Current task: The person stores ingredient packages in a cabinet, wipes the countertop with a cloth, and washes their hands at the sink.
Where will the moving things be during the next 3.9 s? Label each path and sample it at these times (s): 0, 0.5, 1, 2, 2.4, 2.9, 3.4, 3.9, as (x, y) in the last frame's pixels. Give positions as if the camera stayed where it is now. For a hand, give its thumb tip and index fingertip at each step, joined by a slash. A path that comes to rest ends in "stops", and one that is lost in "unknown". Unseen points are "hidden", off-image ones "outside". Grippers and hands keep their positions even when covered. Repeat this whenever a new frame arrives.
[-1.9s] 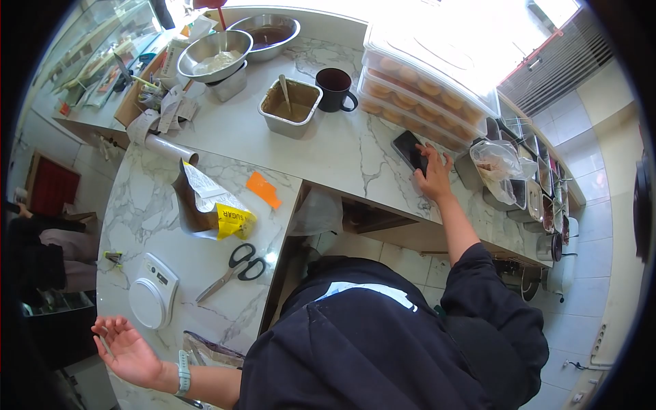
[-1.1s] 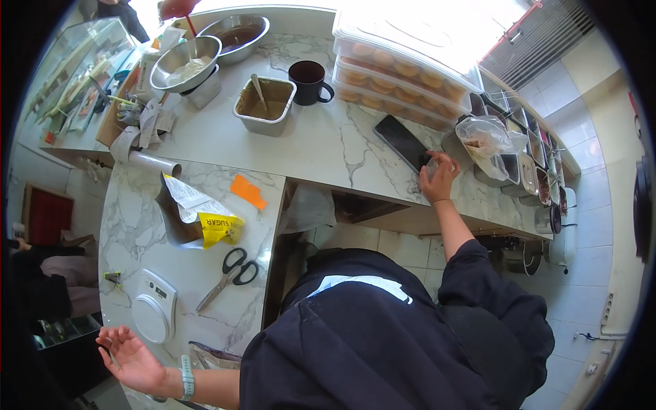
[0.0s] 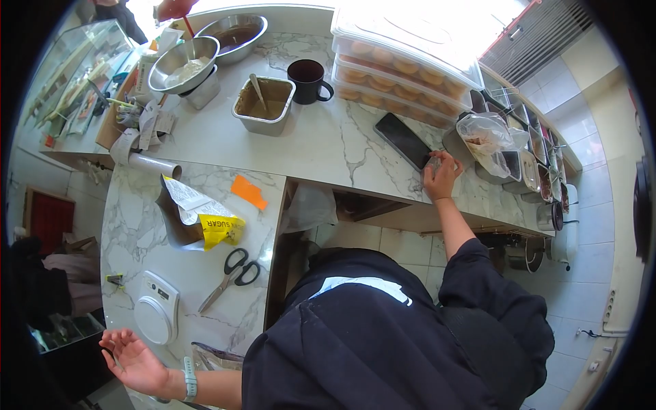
yellow and white sugar bag: (198, 216) (198, 216) (198, 216) (198, 216) (185, 216) (410, 297) (503, 308) (474, 275)
wooden cabinet door: (395, 217) (395, 217) (395, 217) (395, 217) (395, 217) (395, 217) (455, 226) (445, 274)
left hand: (105, 349)/(103, 338) (106, 351)/(103, 341) (113, 375)/(110, 365) outside outside (384, 331)/(382, 323) (486, 238)/(482, 234) (429, 329)/(424, 318)
right hand: (430, 165)/(438, 154) (434, 164)/(438, 154) (432, 164)/(437, 153) (259, 245)/(257, 217) (201, 218)/(194, 207) (431, 303)/(430, 294) (509, 314)/(507, 314) (487, 277)/(485, 275)

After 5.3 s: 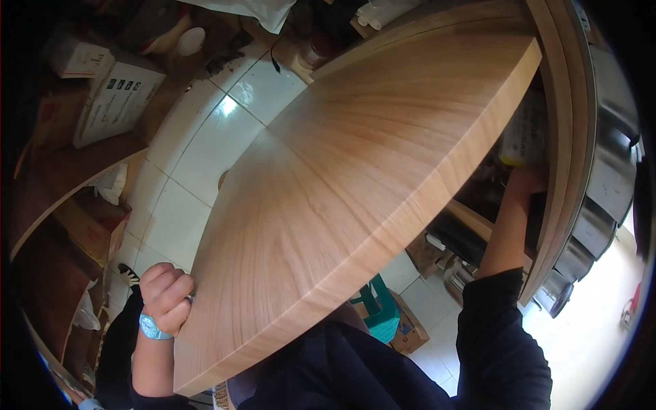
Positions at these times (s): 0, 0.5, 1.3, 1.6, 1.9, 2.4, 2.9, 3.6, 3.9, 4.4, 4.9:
yellow and white sugar bag: (521, 135) (530, 155) (526, 127) hidden hidden hidden hidden hidden hidden hidden hidden
wooden cabinet door: (333, 195) (346, 197) (350, 173) (347, 172) (314, 171) (390, 223) (447, 247) hidden hidden hidden hidden
left hand: (200, 313)/(176, 303) (199, 314)/(175, 304) (195, 315)/(176, 304) (198, 311)/(181, 305) (212, 309)/(204, 300) (332, 333)/(345, 317) unknown
right hand: (555, 161)/(556, 152) (557, 177)/(557, 164) (545, 124)/(544, 117) (535, 117)/(534, 111) (500, 154)/(502, 146) (410, 324)/(477, 297) (542, 248)/(575, 208) unknown

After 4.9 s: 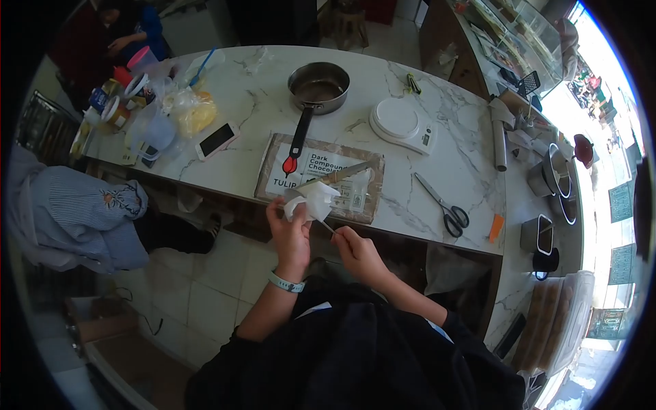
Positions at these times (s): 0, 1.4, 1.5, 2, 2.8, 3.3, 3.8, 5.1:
crumpled white tissue: (313, 200) (271, 171) (252, 165) (264, 175) stops
long metal spoon: (326, 225) (448, 169) (448, 168) (455, 178) (513, 247) (516, 253) stops
knife with yellowish handle: (341, 173) (341, 173) (334, 176) (347, 164) (312, 92) (312, 92) (280, 79) outside
steel saucepan with black handle: (318, 88) (318, 88) (318, 88) (318, 88) (318, 88) (321, 84) (290, 73) outside
orange packaging scrap: (496, 228) (496, 228) (496, 228) (496, 228) (496, 228) (499, 219) (496, 223) (482, 268)
left hand: (301, 205)/(292, 195) (262, 158)/(255, 143) (290, 161)/(283, 150) (325, 176)/(315, 167) (295, 118)/(287, 130) (318, 118)/(313, 132) (285, 111)/(277, 128) (368, 1)/(365, 3)
right hand: (339, 236)/(337, 238) (456, 187)/(456, 189) (455, 186)/(454, 188) (457, 200)/(453, 202) (510, 259)/(514, 259) (493, 223)/(497, 220) (491, 226)/(500, 219) (480, 263)/(484, 263)

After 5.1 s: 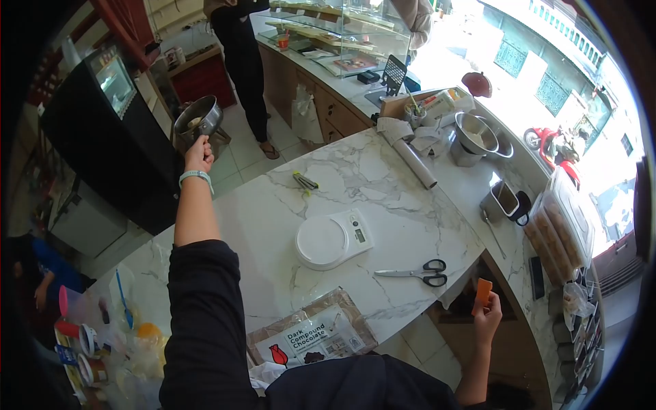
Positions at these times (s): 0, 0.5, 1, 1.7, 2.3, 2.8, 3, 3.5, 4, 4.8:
knife with yellowish handle: (197, 121) (86, 226) hidden hidden hidden hidden hidden hidden hidden hidden
steel saucepan with black handle: (198, 122) (84, 227) (75, 273) (77, 275) (77, 282) (84, 284) (83, 283) (83, 282) (83, 273) hidden
orange packaging scrap: (483, 294) (455, 272) (424, 261) (426, 269) (427, 272) (429, 274) (429, 275) (427, 275) (425, 277) (435, 293)
left hand: (205, 133)/(204, 138) (92, 232)/(94, 236) (81, 276)/(82, 281) (83, 276)/(84, 280) (88, 280)/(88, 287) (96, 286)/(95, 289) (96, 286)/(95, 288) (95, 285)/(95, 284) (96, 281)/(95, 281) (182, 264)/(175, 261)
right hand: (479, 295)/(482, 291) (452, 275)/(454, 271) (421, 266)/(425, 259) (423, 272)/(427, 265) (426, 277)/(430, 270) (426, 279)/(431, 272) (427, 279)/(431, 271) (425, 280)/(430, 273) (424, 281)/(428, 274) (433, 299)/(437, 293)

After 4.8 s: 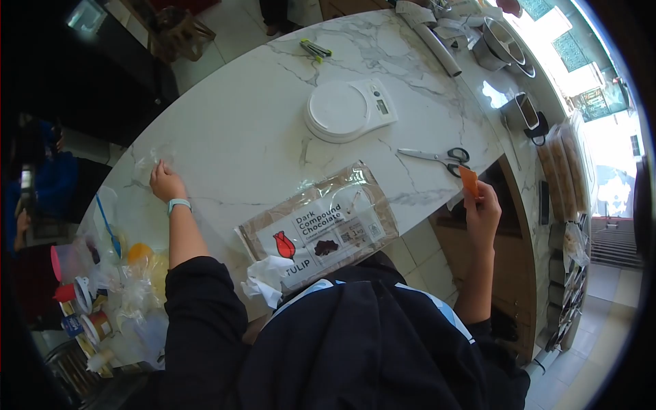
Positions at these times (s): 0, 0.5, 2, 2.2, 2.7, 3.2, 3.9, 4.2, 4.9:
crumpled white tissue: (266, 279) (266, 279) (255, 269) (248, 232) (305, 189) (309, 207) (318, 251) (341, 211) hidden
dark compound chocolate package: (319, 228) (319, 228) (317, 224) (323, 227) (325, 228) (337, 233) (378, 216) (415, 183) (351, 164)
left hand: (168, 160)/(159, 159) (164, 173)/(159, 173) (254, 268)/(245, 261) (243, 233)/(243, 221) (297, 191)/(294, 187) (321, 262)/(309, 222) (357, 256)/(341, 218) (366, 204)/(356, 188) (343, 182)/(306, 144)
right hand: (467, 187)/(472, 181) (467, 196)/(470, 191) (394, 244)/(381, 242) (395, 235)/(384, 234) (388, 229)/(385, 223) (432, 241)/(422, 244) (414, 284)/(416, 261) (442, 242)/(444, 222) (410, 195)/(401, 175)

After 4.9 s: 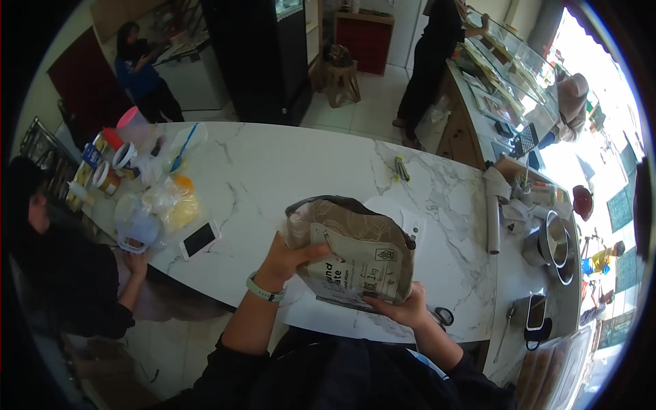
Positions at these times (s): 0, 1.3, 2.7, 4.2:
crumpled white tissue: hidden (197, 87) (210, 91) (393, 248)
dark compound chocolate package: (351, 254) (223, 98) (243, 96) hidden
left hand: (327, 247)/(328, 214) (206, 76)/(208, 84) (219, 79)/(219, 83) (386, 251)/(396, 249)
right hand: (368, 299)/(372, 281) (313, 257)/(318, 251) (311, 257)/(312, 254) (430, 324)/(441, 316)

